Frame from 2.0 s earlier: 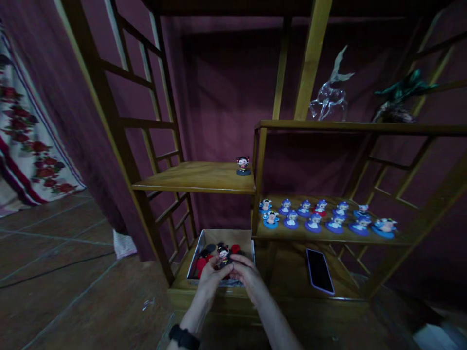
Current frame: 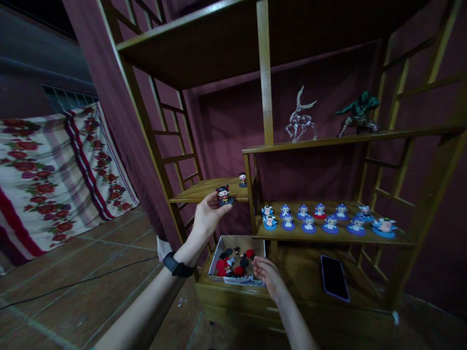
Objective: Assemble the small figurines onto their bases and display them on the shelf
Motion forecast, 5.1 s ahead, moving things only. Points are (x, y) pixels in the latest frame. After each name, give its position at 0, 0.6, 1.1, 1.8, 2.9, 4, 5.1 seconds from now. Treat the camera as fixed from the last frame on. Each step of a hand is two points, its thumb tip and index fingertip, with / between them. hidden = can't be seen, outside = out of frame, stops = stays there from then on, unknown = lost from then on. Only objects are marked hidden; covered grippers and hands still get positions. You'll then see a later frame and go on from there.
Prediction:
black-haired doll figurine on a dark round base: (224, 196) (231, 273) (230, 289) (230, 293) (230, 290) (244, 277) (241, 279)
left hand: (232, 206)/(224, 193) (238, 280)/(232, 271) (240, 299)/(236, 288) (240, 303)/(236, 294) (239, 301)/(236, 292) (243, 289)/(244, 275) (242, 287)/(242, 276)
right hand: (258, 263)/(256, 260) (241, 279)/(240, 276) (234, 290)/(235, 293) (235, 296)/(237, 297) (236, 292)/(235, 292) (248, 279)/(247, 280) (248, 277)/(245, 277)

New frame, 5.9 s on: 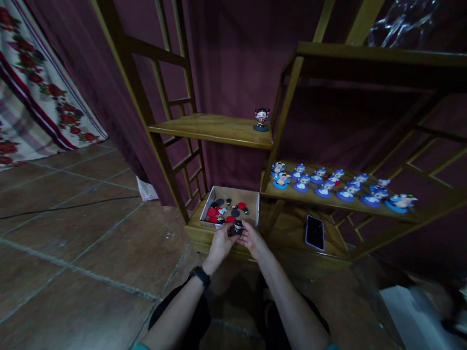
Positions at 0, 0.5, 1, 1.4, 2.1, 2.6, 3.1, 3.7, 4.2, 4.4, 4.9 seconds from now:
black-haired doll figurine on a dark round base: (236, 228) (234, 226) (232, 224) (231, 224) (226, 223) (225, 225) (225, 223) (229, 222) stops
left hand: (237, 236)/(236, 225) (238, 234)/(235, 226) (238, 232)/(235, 226) (236, 231)/(234, 226) (232, 231)/(227, 225) (234, 231)/(228, 226) (232, 229)/(226, 227) (233, 231)/(230, 224) stops
right hand: (243, 221)/(237, 226) (245, 219)/(238, 224) (242, 224)/(237, 225) (238, 228)/(237, 225) (235, 230)/(234, 227) (234, 231)/(233, 224) (234, 231)/(233, 223) (235, 226)/(234, 223) (234, 229)/(232, 225) stops

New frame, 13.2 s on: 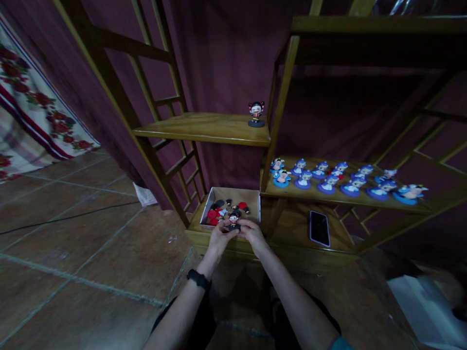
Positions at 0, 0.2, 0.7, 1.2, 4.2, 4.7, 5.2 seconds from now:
black-haired doll figurine on a dark round base: (233, 224) (232, 222) (231, 221) (221, 225) (167, 113) (168, 108) (170, 110)
left hand: (239, 231)/(233, 222) (238, 230)/(231, 221) (238, 230)/(230, 222) (229, 235)/(221, 225) (178, 123)/(163, 111) (170, 120)/(153, 94) (233, 223)/(237, 220)
right hand: (239, 225)/(237, 223) (239, 226)/(238, 221) (239, 226)/(238, 220) (240, 227)/(237, 223) (250, 224)/(246, 220) (249, 222)/(247, 219) (252, 217)/(251, 214)

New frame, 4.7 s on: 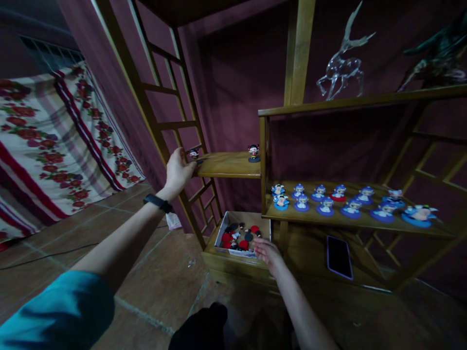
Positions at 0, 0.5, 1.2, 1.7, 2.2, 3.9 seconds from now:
small black-haired doll figurine: hidden hidden hidden hidden (254, 246) (242, 236)
left hand: (193, 166)/(184, 152) (243, 245)/(246, 242) (223, 221)/(223, 221) (220, 220)/(221, 220) (220, 221)/(221, 220) (233, 227)/(234, 227)
right hand: (256, 244)/(255, 241) (260, 240)/(259, 236) (255, 239)/(252, 238) (252, 251)/(251, 248) (252, 249)/(253, 246) (237, 240)/(240, 234)

